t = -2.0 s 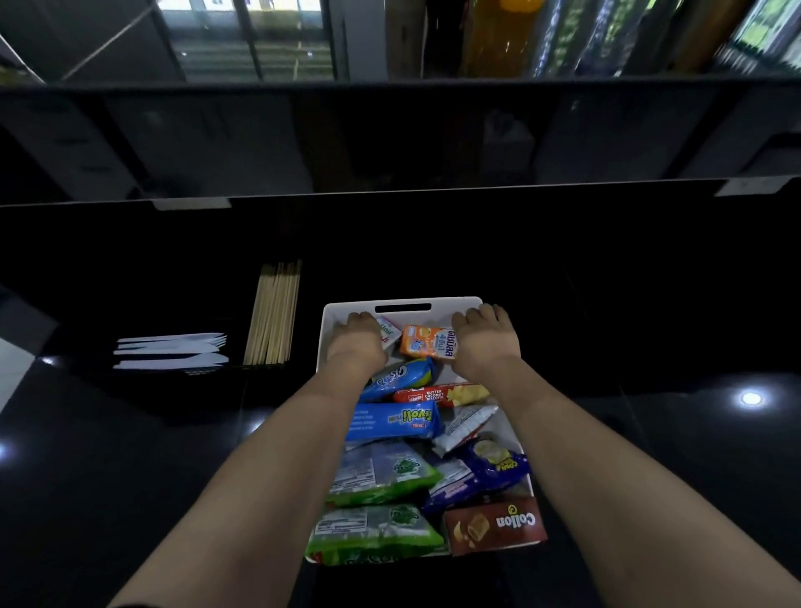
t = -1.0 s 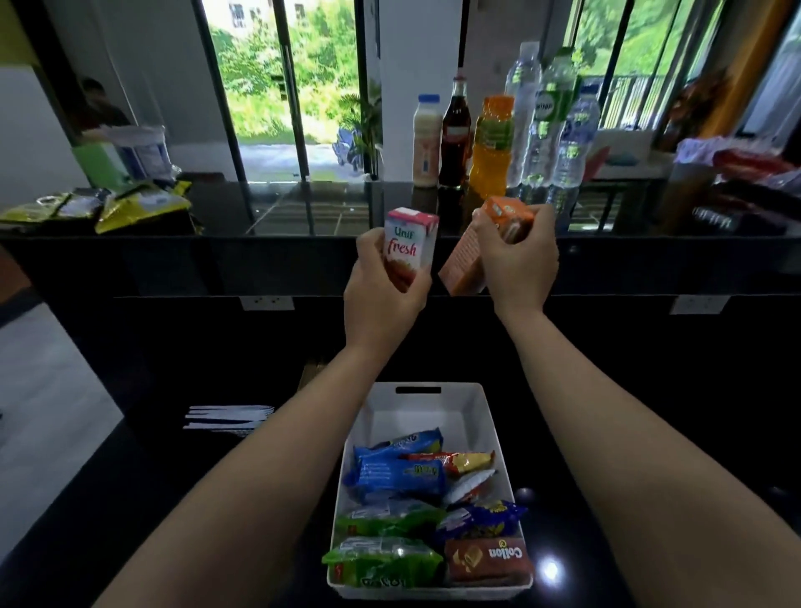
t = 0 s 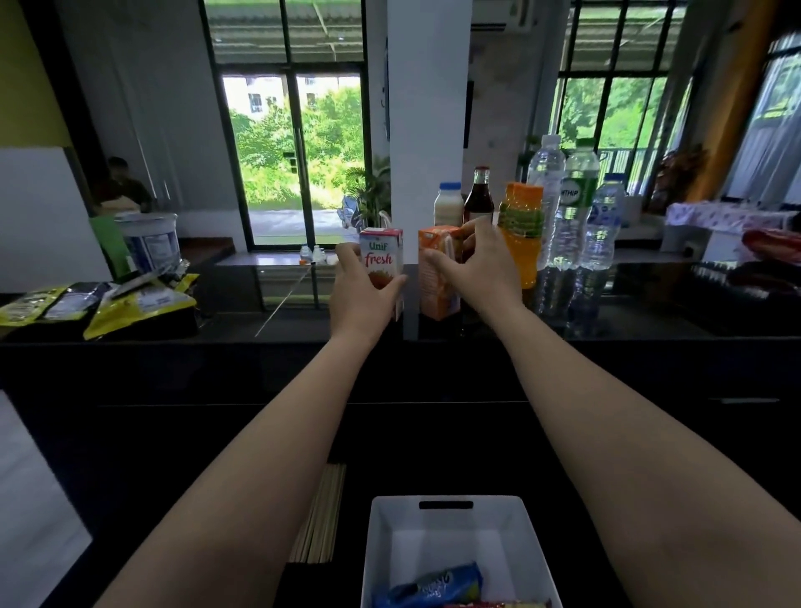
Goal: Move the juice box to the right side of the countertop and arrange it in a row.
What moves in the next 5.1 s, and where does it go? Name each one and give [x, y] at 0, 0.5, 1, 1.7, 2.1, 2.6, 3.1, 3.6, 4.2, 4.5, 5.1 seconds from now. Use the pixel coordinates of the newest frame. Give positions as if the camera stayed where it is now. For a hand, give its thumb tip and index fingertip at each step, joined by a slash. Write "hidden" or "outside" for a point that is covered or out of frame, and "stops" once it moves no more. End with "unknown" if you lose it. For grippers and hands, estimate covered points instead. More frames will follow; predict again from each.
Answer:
pink and white Unif juice box: [380, 258] [381, 259] [382, 260] [374, 256] [367, 242] [373, 244] [381, 243] [390, 240] stops
orange drink carton: [439, 271] [443, 270] [437, 271] [423, 264] [406, 246] [405, 242] [407, 241] [415, 240] stops
left hand: [404, 273]/[364, 256] [404, 276]/[365, 256] [403, 277]/[365, 256] [391, 266]/[358, 248] [379, 247]/[351, 229] [378, 227]/[364, 186] [379, 226]/[381, 204] [389, 225]/[389, 203] [386, 224]/[384, 189] [372, 227]/[364, 206] [266, 243]/[252, 219]
right hand: [426, 250]/[460, 237] [414, 230]/[453, 223] [437, 245]/[437, 231] [419, 263]/[431, 248] [402, 245]/[414, 236] [404, 221]/[418, 182] [408, 225]/[406, 212] [424, 216]/[415, 203] [418, 224]/[412, 201] [401, 233]/[409, 205] [295, 254]/[317, 231]

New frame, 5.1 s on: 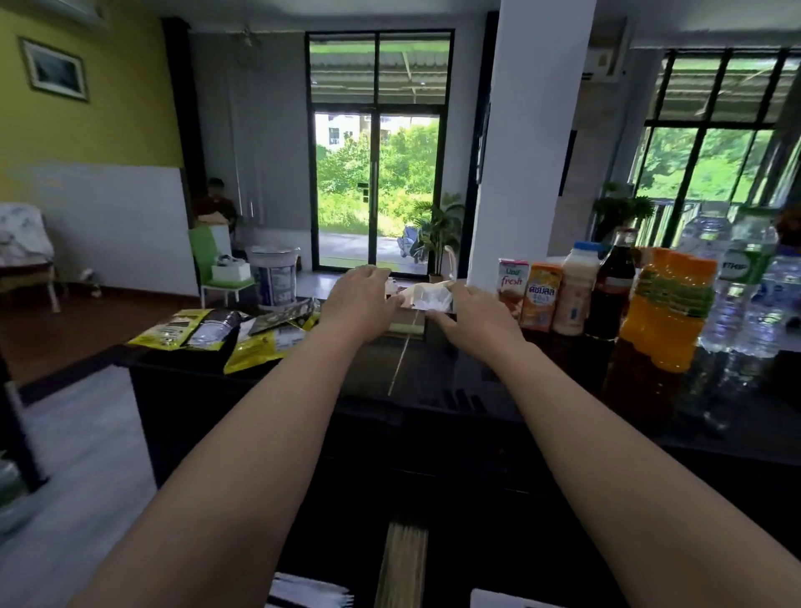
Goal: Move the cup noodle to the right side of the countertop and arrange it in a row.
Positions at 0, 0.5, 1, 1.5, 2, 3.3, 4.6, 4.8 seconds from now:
white and blue noodle cup: [275, 276] [277, 283] [290, 281] [370, 278] [459, 311] [468, 294] stops
left hand: [401, 293]/[386, 266] [283, 251]/[269, 229] [288, 267]/[277, 247] [366, 260]/[361, 240] [460, 298]/[448, 271] [466, 304]/[453, 292] [456, 296]/[435, 265] [430, 295]/[420, 263]
right hand: [428, 308]/[448, 284] [307, 279]/[333, 267] [276, 292]/[296, 278] [353, 283]/[378, 270] [448, 317]/[465, 304] [462, 277]/[473, 261] [474, 274]/[485, 257] [454, 271]/[469, 254]

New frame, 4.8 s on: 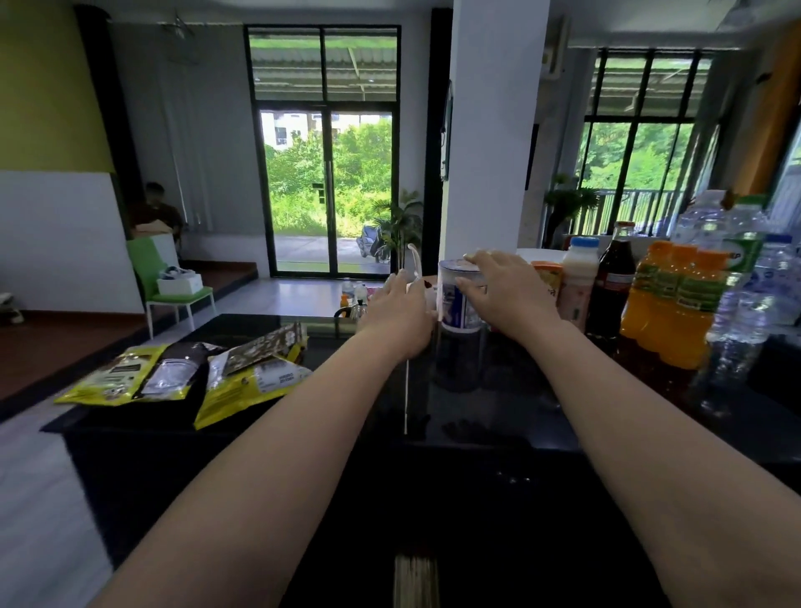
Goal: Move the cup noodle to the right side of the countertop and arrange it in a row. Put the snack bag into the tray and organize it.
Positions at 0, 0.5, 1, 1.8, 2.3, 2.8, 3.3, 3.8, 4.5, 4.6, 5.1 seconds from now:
flat yellow and brown snack packets: [140, 374] [140, 374] [206, 355] [276, 393] [546, 541] outside outside outside outside stops
yellow snack bag with brown packet: [254, 372] [254, 372] [251, 382] [334, 426] outside outside outside outside outside stops
left hand: [432, 307]/[415, 270] [199, 327]/[186, 306] [203, 381]/[174, 348] [230, 463]/[256, 384] outside/[598, 589] outside outside outside outside outside outside
right hand: [458, 278]/[469, 258] [257, 346]/[280, 304] [229, 413]/[271, 334] [351, 463]/[354, 390] outside/[760, 596] outside outside outside outside outside outside

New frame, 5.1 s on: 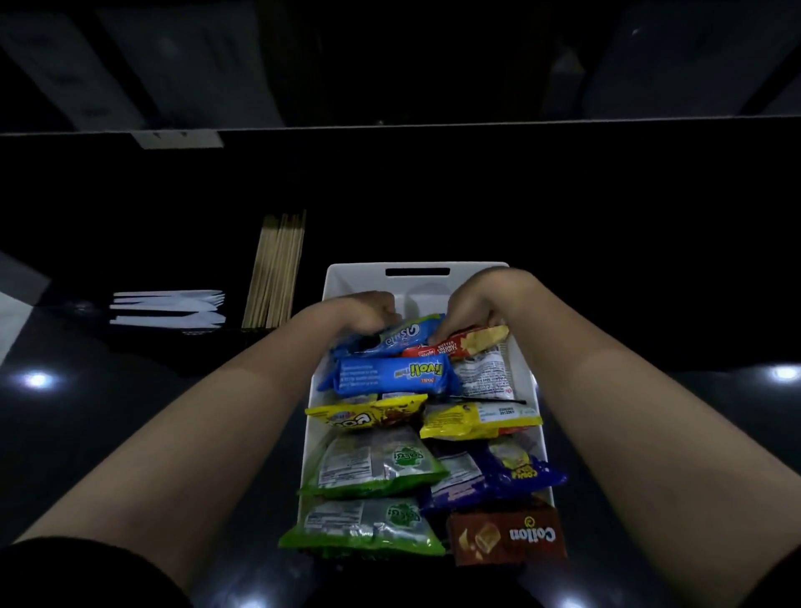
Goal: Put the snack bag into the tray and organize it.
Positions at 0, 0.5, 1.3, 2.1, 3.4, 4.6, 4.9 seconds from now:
blue Cream-O cookie pack: [394, 337] [379, 338] [404, 323] [405, 315] [416, 311] hidden hidden
red and gold snack bar: [456, 345] [468, 329] [431, 302] [431, 292] stops
blue Tivoli wafer pack: [392, 376] [392, 376] [392, 376] [392, 376] [392, 376] [402, 339] [404, 340]
silver-white snack packet: [483, 374] [483, 374] [483, 374] [483, 374] [483, 374] [453, 319] [455, 319]
left hand: [401, 315]/[387, 325] [400, 322]/[384, 345] [386, 324]/[407, 296] [370, 321]/[400, 292] [397, 326]/[391, 306] [383, 340]/[412, 303] [384, 343]/[403, 294]
right hand: [423, 341]/[452, 326] [468, 328]/[477, 300] [448, 308]/[430, 279] [458, 299]/[445, 268] [457, 308]/[460, 288] [470, 320]/[459, 284] [464, 324]/[459, 285]

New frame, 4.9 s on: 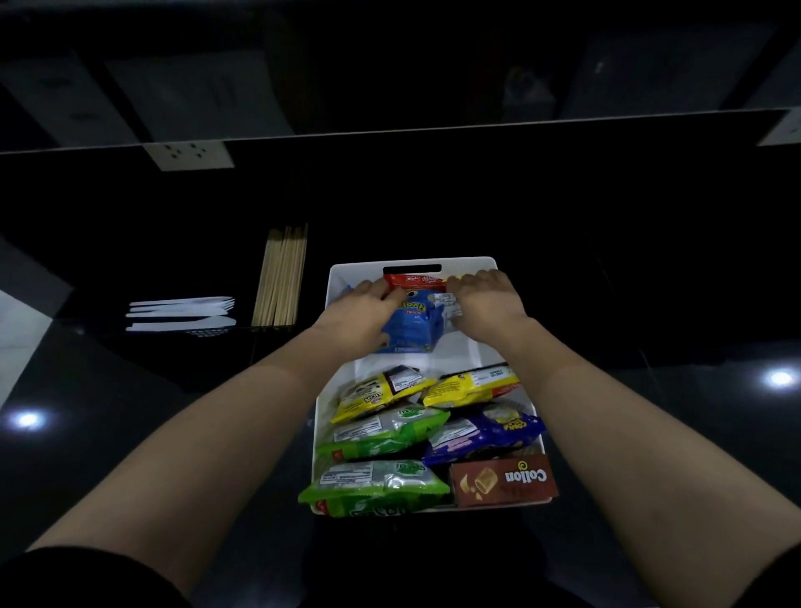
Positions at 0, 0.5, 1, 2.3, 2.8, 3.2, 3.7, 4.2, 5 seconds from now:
flat yellow and brown snack packets: [380, 392] [380, 392] [386, 389] [385, 370] [382, 348] [384, 348] [388, 360] [386, 354] [368, 358]
yellow snack bag with brown packet: [472, 386] [472, 386] [473, 384] [472, 371] [452, 346] [448, 338] [444, 355] [445, 353] [439, 416]
blue Tivoli wafer pack: [403, 321] [402, 321] [380, 331] stops
green snack bag: [382, 431] [382, 431] [382, 431] [382, 431] [382, 431] [382, 431] [382, 431] [382, 431] [399, 422]
left hand: [385, 333]/[400, 287] [394, 329]/[400, 282] [409, 402]/[410, 364] [391, 328]/[358, 339] [378, 338]/[357, 343] [374, 329]/[366, 283] [376, 348]/[380, 304] [376, 343]/[379, 297] [424, 420]/[422, 364]
right hand: [457, 313]/[451, 279] [461, 314]/[453, 274] [461, 393]/[458, 354] [484, 307]/[502, 345] [449, 340]/[481, 329] [453, 332]/[476, 292] [443, 331]/[437, 286] [442, 333]/[442, 280] [469, 387]/[471, 348]

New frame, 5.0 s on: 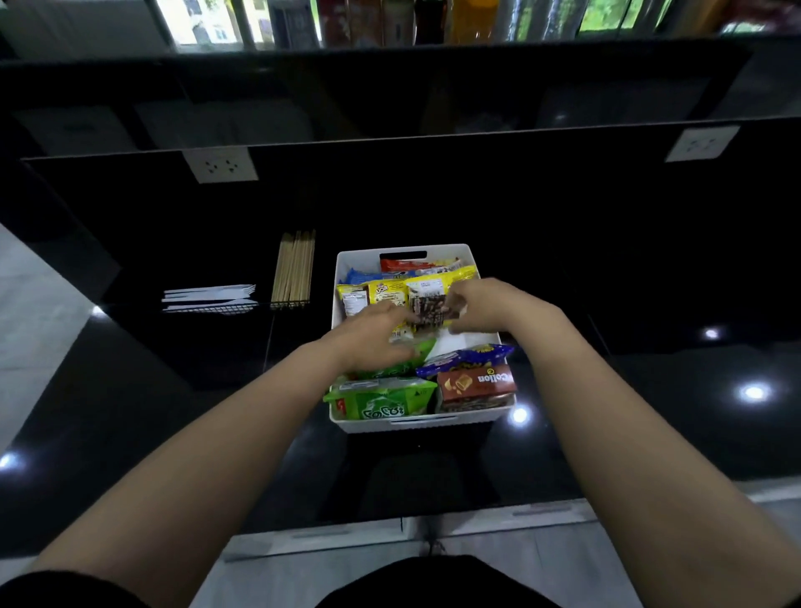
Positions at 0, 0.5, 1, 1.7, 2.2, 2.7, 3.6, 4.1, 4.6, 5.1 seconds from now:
green snack bag: [398, 356] [390, 340] [370, 312] [381, 349] [383, 337] [385, 337] [385, 340] [373, 312] stops
green snack bag: [380, 399] [380, 399] [380, 399] [380, 399] [380, 399] [380, 399] [380, 399] [397, 394] [384, 374] [387, 369]
purple snack bag: [466, 360] [438, 359] [454, 299] [447, 337] [442, 338] [440, 338] [438, 342] [437, 322] stops
brown Collon box: [476, 386] [476, 386] [476, 386] [476, 386] [476, 386] [476, 386] [476, 386] [461, 386] [447, 372] [455, 371]
left hand: [417, 348]/[415, 312] [381, 335]/[400, 291] [363, 288]/[369, 275] [385, 330]/[363, 342] [378, 318]/[360, 292] [374, 336]/[388, 286] [396, 329]/[384, 278] [416, 400]/[410, 344] [376, 356]/[392, 321] [360, 348]/[389, 305]
right hand: [450, 322]/[451, 298] [449, 352]/[455, 337] [461, 280]/[468, 273] [453, 288]/[475, 288] [434, 342]/[460, 293] [436, 314]/[458, 284] [434, 317]/[443, 272] [449, 382]/[458, 349] [442, 368]/[436, 328] [441, 353]/[443, 305]

